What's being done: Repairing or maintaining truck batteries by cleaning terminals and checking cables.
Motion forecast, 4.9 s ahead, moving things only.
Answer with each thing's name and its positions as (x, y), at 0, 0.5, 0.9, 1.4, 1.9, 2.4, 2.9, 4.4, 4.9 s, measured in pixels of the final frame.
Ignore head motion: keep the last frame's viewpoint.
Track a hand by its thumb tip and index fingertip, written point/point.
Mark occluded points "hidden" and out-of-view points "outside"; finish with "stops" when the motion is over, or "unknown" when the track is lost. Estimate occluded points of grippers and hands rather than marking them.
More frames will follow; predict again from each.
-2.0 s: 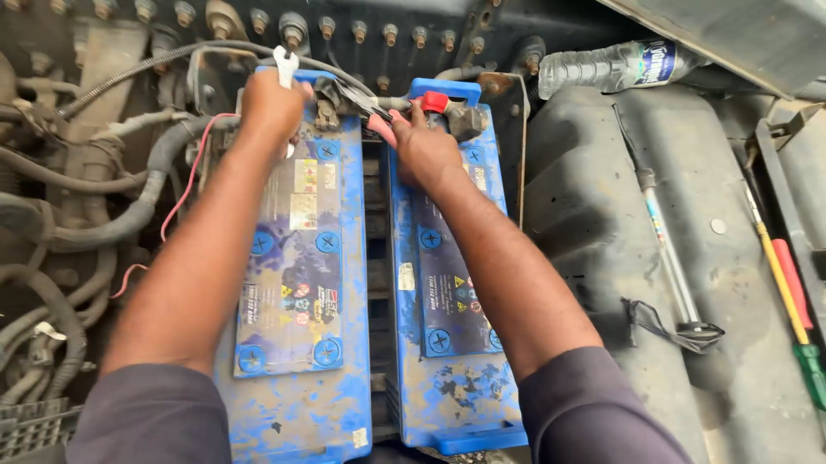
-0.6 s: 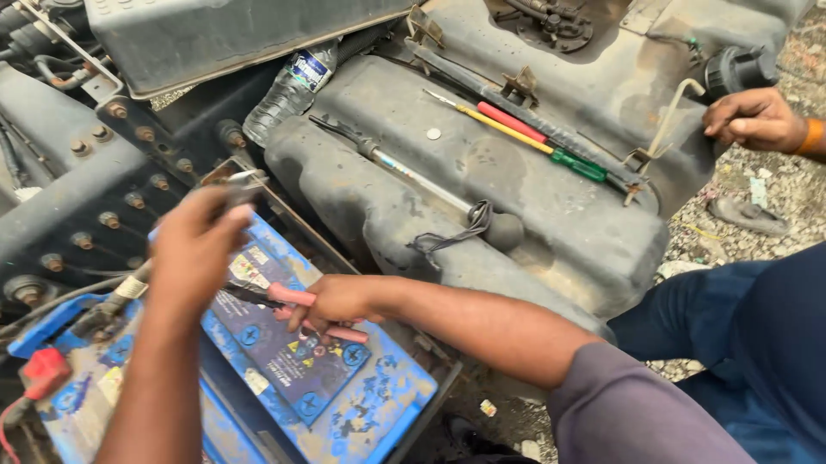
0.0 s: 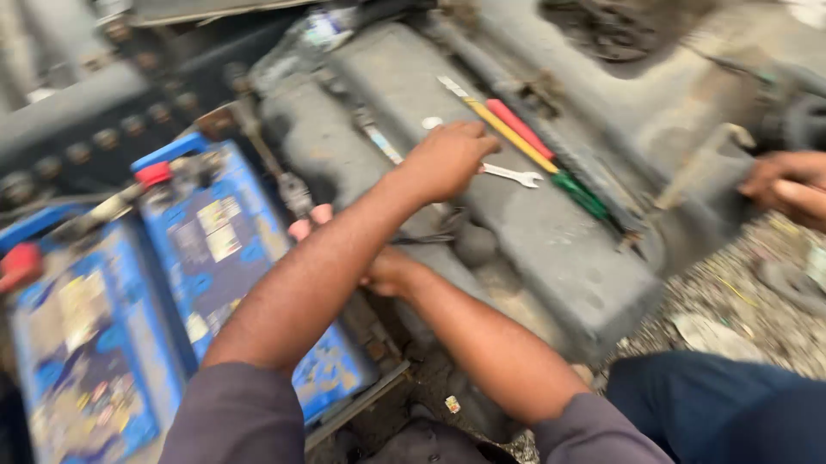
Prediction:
pink-handled pliers: (307, 217) (200, 277) (72, 234) (71, 203) (98, 182) (89, 192) (89, 182) (32, 198) (38, 192)
left hand: (477, 174)/(492, 150) (199, 292)/(193, 265) (6, 152)/(17, 171) outside/(10, 138) outside/(6, 127) outside outside/(8, 107) outside outside/(8, 107)
right hand: (336, 230)/(314, 230) (215, 258)/(216, 246) outside/(21, 187) outside/(45, 173) (71, 66)/(89, 102) (53, 85)/(73, 112) (28, 87)/(52, 115) (15, 113)/(6, 106) (11, 123)/outside

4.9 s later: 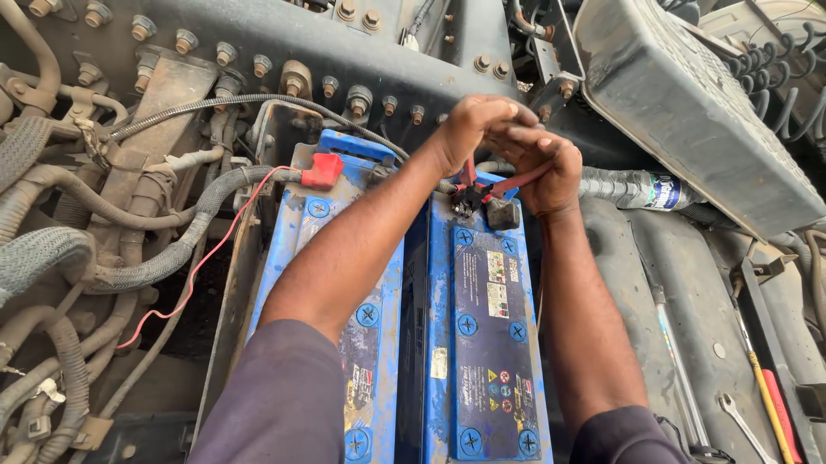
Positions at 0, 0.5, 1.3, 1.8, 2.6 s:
pink-handled pliers: (479, 184) (559, 115) (445, 169) (451, 166) (428, 166)
left hand: (513, 115)/(540, 120) (609, 29)/(597, 33) (435, 52)/(438, 71) (455, 70)/(452, 92) (407, 43)/(419, 81)
right hand: (546, 142)/(507, 122) (681, 9)/(649, 14) (493, 110)/(490, 112) (503, 118)/(497, 119) (474, 111)/(458, 106)

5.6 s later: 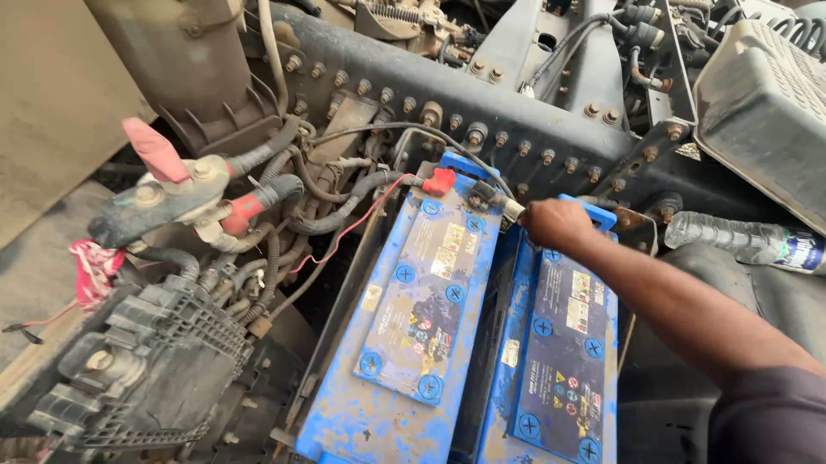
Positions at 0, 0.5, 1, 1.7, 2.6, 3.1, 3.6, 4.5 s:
yellow screwdriver with green handle: hidden hidden hidden outside outside outside (696, 460) (413, 261)
short battery link cable with red cap: (514, 210) (513, 211) (516, 224) (477, 194) (477, 194) (477, 194) (477, 194) (491, 195)
right hand: (520, 220)/(535, 216) (528, 220)/(535, 215) (531, 239)/(535, 228) outside outside outside (674, 461)/(650, 436) (528, 235)/(535, 226)

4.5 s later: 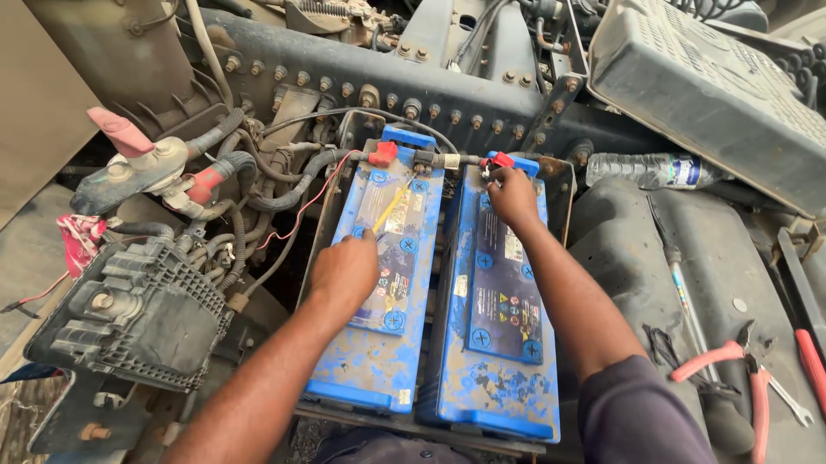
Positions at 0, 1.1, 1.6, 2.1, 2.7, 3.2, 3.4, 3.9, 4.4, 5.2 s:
yellow screwdriver with green handle: (388, 213) (392, 224) (406, 231) (444, 230) (565, 295) (583, 259) (591, 256) (594, 252) (595, 272) (582, 255)
short battery link cable with red cap: (453, 161) (521, 155) (767, 251) (761, 267) stops
left hand: (364, 248)/(364, 243) (363, 286)/(359, 261) (367, 291)/(361, 262) (402, 290)/(394, 265) (499, 334)/(497, 314) (522, 223)/(512, 211) (534, 203)/(526, 181) (528, 189)/(519, 185) stops
right hand: (487, 187)/(492, 179) (530, 170)/(545, 172) (762, 263)/(779, 261) (644, 270)/(647, 251) (557, 341)/(541, 335) (564, 291)/(570, 281) (565, 292)/(569, 281) (566, 289)/(567, 281) (583, 317)/(583, 305) (571, 295)/(576, 283)

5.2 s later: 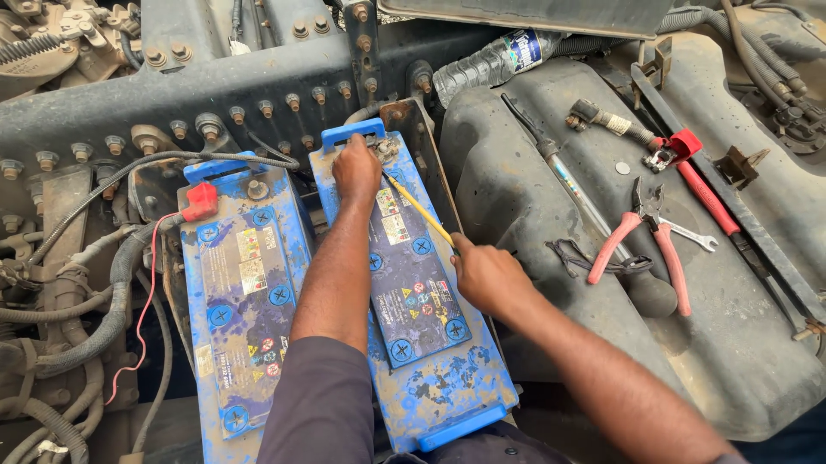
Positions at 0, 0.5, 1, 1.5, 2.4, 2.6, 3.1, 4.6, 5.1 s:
yellow screwdriver with green handle: (431, 222) (448, 219) (434, 206) (433, 211) (426, 206) (452, 213) (611, 170) (643, 209) (643, 209)
left hand: (369, 146)/(362, 147) (371, 144)/(360, 146) (373, 142)/(355, 145) (369, 142)/(356, 141) (365, 133)/(354, 140) (363, 135)/(352, 143) (389, 142)/(354, 140) (377, 150)/(356, 136) (376, 155)/(362, 153)
right hand: (452, 258)/(456, 237) (468, 258)/(475, 234) (449, 243)/(450, 235) (450, 247)/(452, 230) (446, 248)/(445, 231) (484, 259)/(479, 242) (646, 213)/(648, 189) (572, 194)/(579, 148) (384, 155)/(385, 149)

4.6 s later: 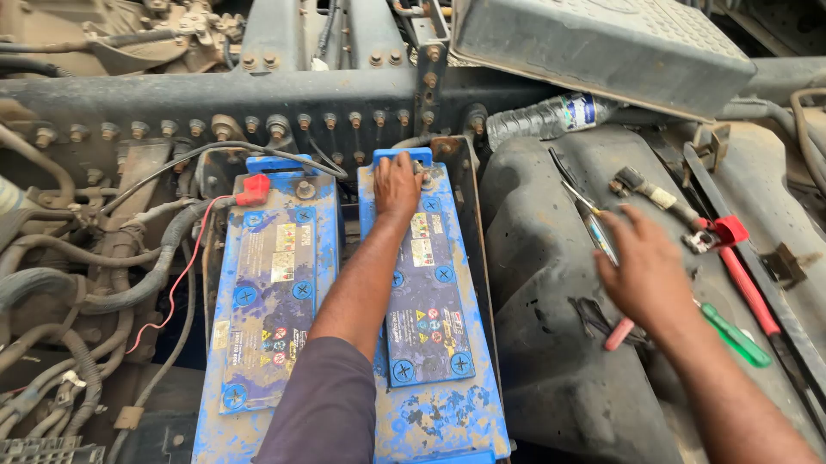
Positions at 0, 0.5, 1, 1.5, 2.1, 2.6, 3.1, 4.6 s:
battery cable with black terminal cap: (416, 168) (419, 171) (422, 175) (425, 179) (430, 182) (425, 182) hidden hidden
blue truck battery: (427, 312) (427, 312) (427, 312) (427, 312) (427, 312) (454, 311) (449, 288) (436, 275)
left hand: (421, 175)/(405, 158) (419, 179)/(406, 175) (424, 182)/(410, 176) (421, 187)/(416, 178) (419, 189)/(417, 180) (419, 191)/(411, 175) (419, 176)/(402, 154) (417, 134)/(403, 137)
right hand: (600, 250)/(614, 208) (426, 181)/(428, 176) (417, 175)/(427, 175) (426, 193)/(428, 183) (429, 193)/(430, 169) (434, 191)/(434, 174) (425, 172)/(434, 149) (415, 163)/(428, 147)

